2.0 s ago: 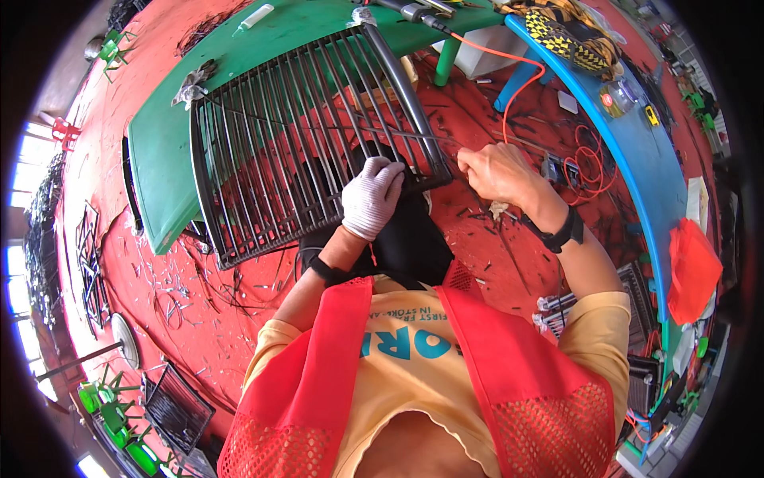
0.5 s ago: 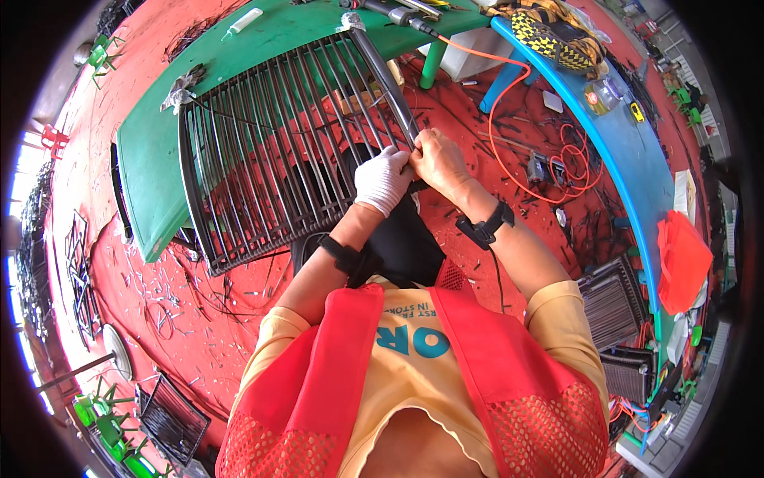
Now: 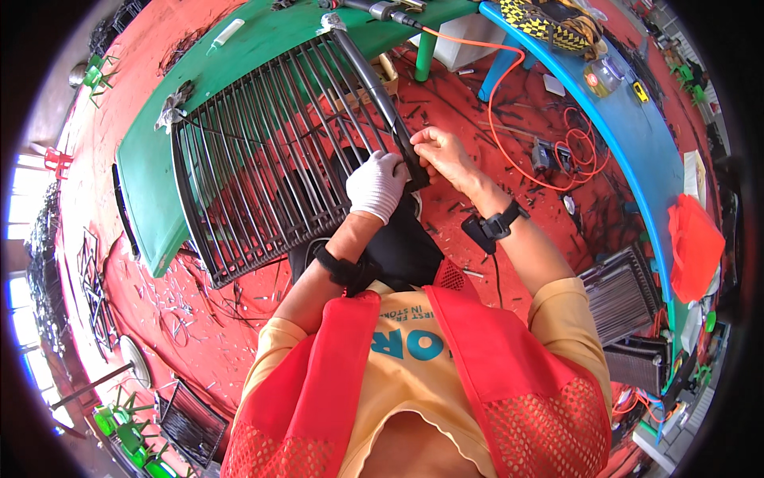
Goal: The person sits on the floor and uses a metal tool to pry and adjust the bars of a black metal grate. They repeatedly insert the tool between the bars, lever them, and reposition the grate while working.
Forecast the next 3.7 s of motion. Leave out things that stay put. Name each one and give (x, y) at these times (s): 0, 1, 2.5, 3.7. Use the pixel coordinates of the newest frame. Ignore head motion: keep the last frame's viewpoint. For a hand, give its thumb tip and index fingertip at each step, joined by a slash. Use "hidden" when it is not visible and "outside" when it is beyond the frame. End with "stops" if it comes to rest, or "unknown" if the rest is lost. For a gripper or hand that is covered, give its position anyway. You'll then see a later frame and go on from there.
thin dark plastic strip: (313, 134) hidden hidden (268, 147)
left hand: (404, 166)/(400, 164) (401, 173)/(394, 171) (391, 174)/(389, 183) (405, 172)/(399, 177)
right hand: (417, 145)/(413, 146) (408, 162)/(400, 160) (405, 160)/(397, 161) (428, 160)/(437, 164)

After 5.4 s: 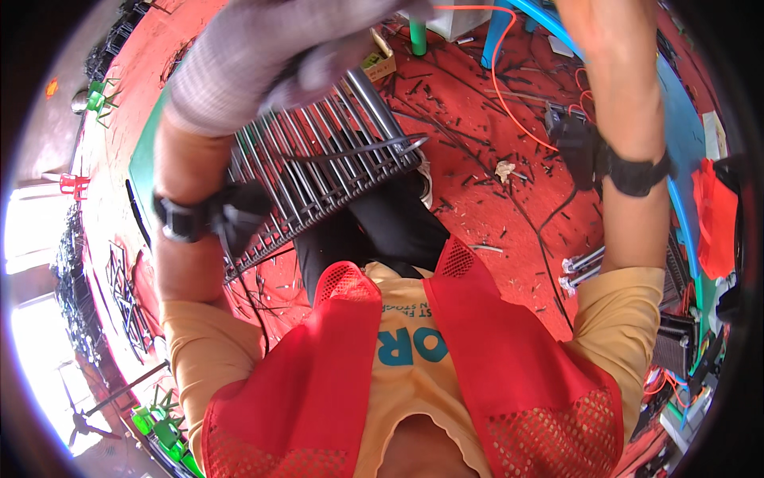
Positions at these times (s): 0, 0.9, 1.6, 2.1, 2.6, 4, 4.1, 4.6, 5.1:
thin dark plastic strip: (352, 149) (308, 101) (276, 143) (263, 157) (260, 181) (294, 126) (295, 125) (298, 115) (297, 118)
metal scissors: hidden (434, 226) (434, 226) (434, 226) (434, 226) (486, 207) (488, 203) (489, 172) (419, 140)
left hand: outside/(410, 22) (346, 219)/(354, 207) (289, 203)/(292, 192) (280, 213)/(281, 203) (285, 214)/(287, 204) (311, 200)/(312, 186) (313, 199)/(314, 184) (324, 193)/(327, 175) (322, 197)/(324, 181)

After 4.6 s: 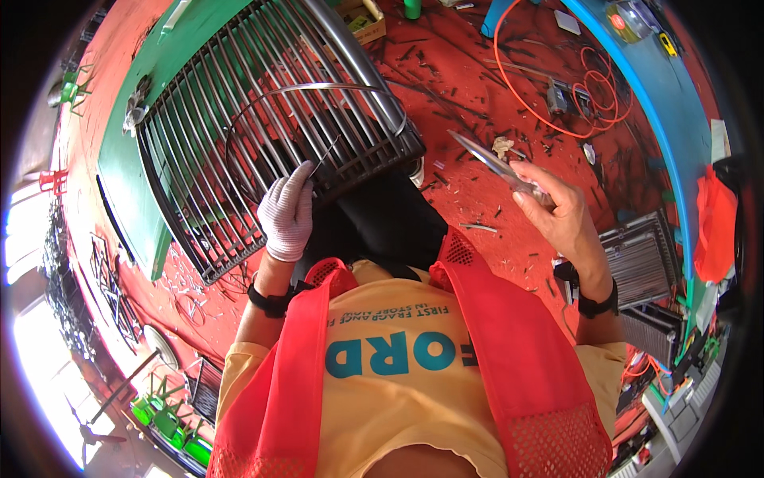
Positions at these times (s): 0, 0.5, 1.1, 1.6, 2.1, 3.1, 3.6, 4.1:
black metal grate: (270, 131) (270, 131) (270, 131) (270, 131) (250, 141) (250, 143) (250, 143) (247, 130)
thin dark plastic strip: (272, 92) (272, 95) (245, 101) (244, 98) (253, 83) (239, 101) stops
metal scissors: (501, 167) (417, 119) (403, 108) (448, 154) (445, 150) (439, 152) (434, 147) (426, 160)
left hand: (306, 183)/(309, 163) (303, 187)/(306, 169) (295, 184)/(294, 168) (310, 184)/(311, 164) (368, 149)/(354, 126) (373, 151)/(361, 138) (369, 154)/(357, 140) (356, 157)/(348, 144)
right hand: (517, 196)/(516, 165) (414, 147)/(420, 146) (393, 131)/(403, 136) (462, 182)/(463, 159) (455, 173)/(454, 153) (467, 171)/(460, 150) (463, 158)/(458, 148) (459, 185)/(452, 159)

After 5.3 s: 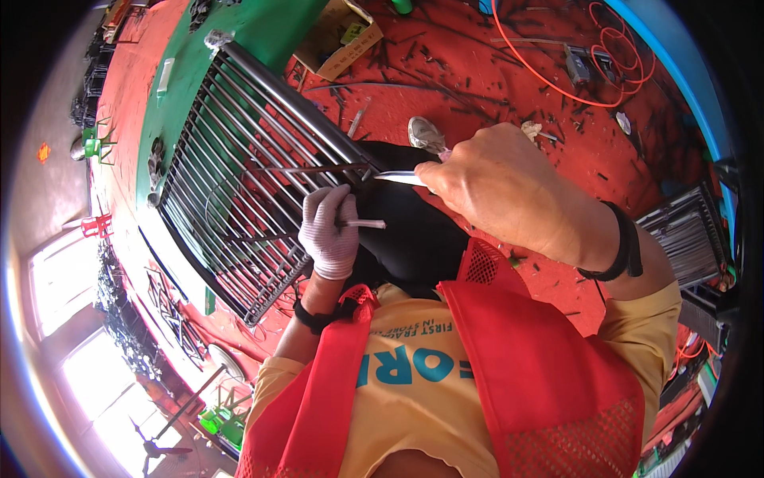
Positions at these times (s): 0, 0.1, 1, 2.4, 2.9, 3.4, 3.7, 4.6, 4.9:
black metal grate: (251, 179) (252, 175) (250, 175) (247, 208) (244, 212) (243, 213) (246, 208) (247, 198) (248, 197)
thin dark plastic strip: (233, 177) (234, 176) (232, 177) (223, 148) (229, 165) (227, 148) (229, 144) (236, 142) (243, 153)
metal scissors: (412, 178) (408, 175) (421, 155) (438, 187) (410, 180) (393, 176) (420, 164) (432, 158) (428, 158)
left hand: (348, 197)/(345, 188) (345, 200)/(344, 189) (350, 195)/(347, 186) (329, 209)/(329, 191) (332, 199)/(335, 170) (346, 193)/(349, 168) (347, 184)/(356, 168) (366, 196)/(367, 192) (367, 194)/(365, 193)
right hand: (436, 181)/(448, 183) (436, 179)/(447, 180) (445, 161)/(455, 149) (484, 187)/(459, 170) (440, 181)/(440, 177) (425, 175)/(424, 173) (441, 158)/(446, 155) (450, 147)/(471, 143) (447, 146)/(472, 139)

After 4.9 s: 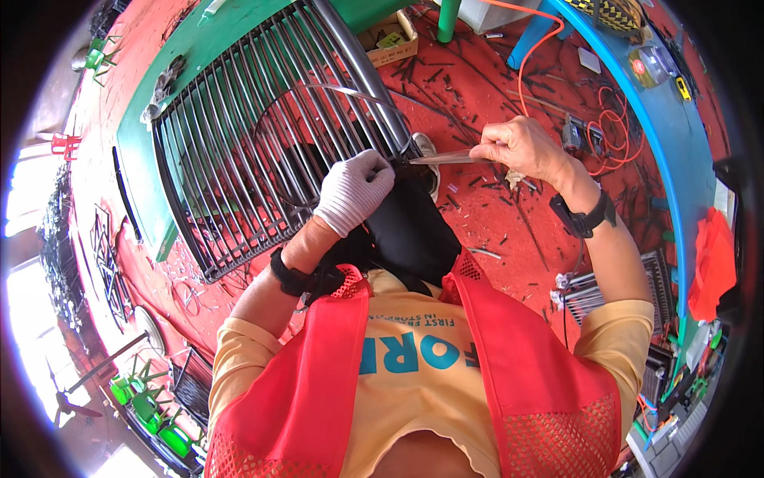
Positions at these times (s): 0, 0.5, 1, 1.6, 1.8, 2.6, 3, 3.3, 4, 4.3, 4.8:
black metal grate: (272, 135) (273, 136) (270, 135) (275, 133) (275, 134) (276, 135) (281, 133) (282, 132) (282, 133) (283, 130) (287, 128)
thin dark plastic strip: (286, 91) (288, 96) (292, 83) (298, 79) (293, 89) (297, 93) (300, 95) (300, 95) (299, 94) (302, 93) (309, 92)
metal scissors: (454, 158) (452, 156) (448, 155) (446, 156) (445, 156) (455, 153) (471, 153) (467, 154) (418, 137) (430, 113) (434, 110)
left hand: (388, 173)/(383, 172) (396, 172)/(386, 175) (391, 170)/(381, 167) (389, 171)/(384, 169) (382, 174)/(382, 166) (396, 171)/(393, 164) (398, 171)/(396, 164) (399, 171)/(396, 162) (402, 174)/(393, 161) (405, 169)/(399, 156) (413, 177)/(408, 163)
right hand: (476, 152)/(493, 154) (468, 146)/(488, 147) (464, 144)/(481, 146) (462, 147)/(482, 148) (461, 148)/(481, 148) (469, 145)/(493, 145) (495, 145)/(517, 146) (487, 147)/(508, 145) (410, 168)/(422, 161) (422, 151)/(427, 155) (430, 146)/(435, 148)

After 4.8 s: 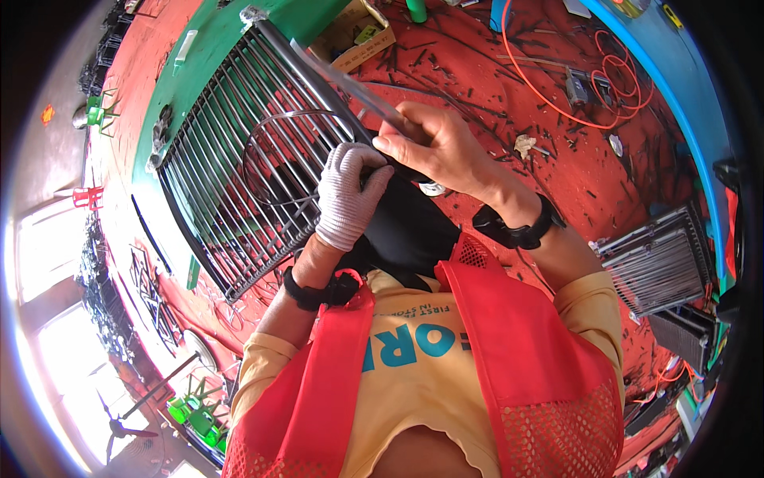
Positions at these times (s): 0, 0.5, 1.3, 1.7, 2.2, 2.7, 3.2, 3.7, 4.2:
black metal grate: (257, 158) (263, 153) (265, 154) (265, 153) (263, 155) (261, 159) (266, 153) (266, 144) (268, 143)
thin dark plastic strip: (267, 119) (275, 132) (281, 141) (279, 141) (279, 141) (272, 140) (279, 143) (279, 147) (277, 155)
metal scissors: (376, 105) (410, 108) (432, 156) (423, 158) (406, 162) (400, 157) stops
left hand: (390, 174)/(381, 161) (344, 171)/(353, 174) (341, 178)/(350, 177) (339, 178)/(350, 179) (353, 185)/(353, 191) (353, 177)/(353, 180) (357, 175)/(349, 177) (351, 179)/(348, 174) (346, 175)/(351, 170)
right hand: (381, 144)/(390, 143) (434, 128)/(443, 135) (457, 152)/(477, 150) (447, 157)/(456, 157) (423, 158)/(437, 167) (417, 154)/(439, 152) (416, 153)/(443, 151) (415, 154)/(439, 154) (413, 154)/(435, 154)

